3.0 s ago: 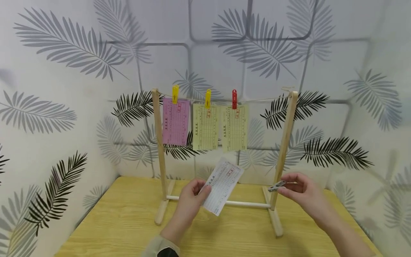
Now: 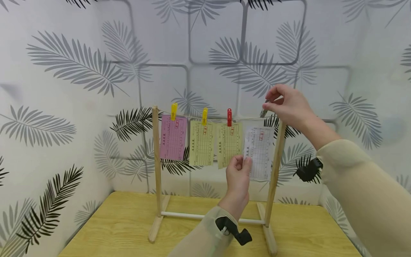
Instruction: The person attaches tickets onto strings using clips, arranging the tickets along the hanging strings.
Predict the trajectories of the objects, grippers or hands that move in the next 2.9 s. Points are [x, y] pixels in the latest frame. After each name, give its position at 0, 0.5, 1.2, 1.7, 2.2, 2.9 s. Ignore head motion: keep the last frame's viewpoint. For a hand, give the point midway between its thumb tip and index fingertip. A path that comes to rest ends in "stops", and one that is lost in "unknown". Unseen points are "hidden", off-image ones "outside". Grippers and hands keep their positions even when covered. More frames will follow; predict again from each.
grey clothespin clip: [265, 111] [264, 115] [263, 120] [262, 121] [262, 122] hidden
right hand: [261, 105] [260, 107] [259, 113] stops

